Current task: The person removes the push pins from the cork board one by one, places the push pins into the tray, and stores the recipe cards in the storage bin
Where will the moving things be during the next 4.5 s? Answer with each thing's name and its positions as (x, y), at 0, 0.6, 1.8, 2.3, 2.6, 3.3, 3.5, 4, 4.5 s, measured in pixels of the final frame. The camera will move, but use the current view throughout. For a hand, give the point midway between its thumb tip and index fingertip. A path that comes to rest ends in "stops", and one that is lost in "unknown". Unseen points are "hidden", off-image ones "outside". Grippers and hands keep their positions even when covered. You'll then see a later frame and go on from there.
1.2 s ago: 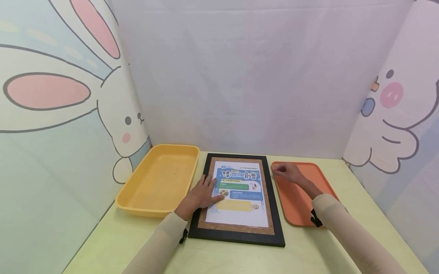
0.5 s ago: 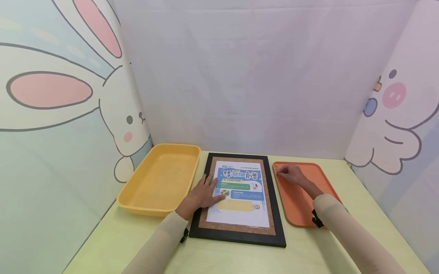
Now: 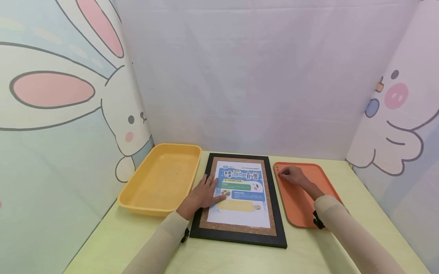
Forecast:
right hand: (281, 177) (282, 177) (279, 176) (273, 178) (268, 180) (263, 185) stops

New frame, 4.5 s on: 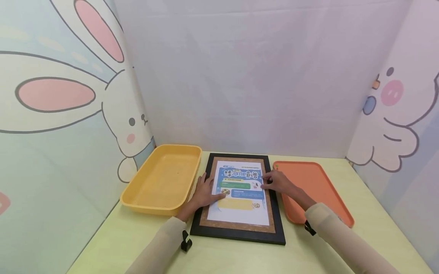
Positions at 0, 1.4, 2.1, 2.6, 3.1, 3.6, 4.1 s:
laminated recipe card: (239, 191) (239, 188) (238, 179) (215, 169) (181, 168) (167, 171) (163, 175)
left hand: (218, 187) (213, 178) (210, 168) (188, 160) (154, 158) (141, 161) (136, 165)
right hand: (262, 184) (262, 184) (265, 169) (266, 168) (267, 172) (269, 176) (270, 179)

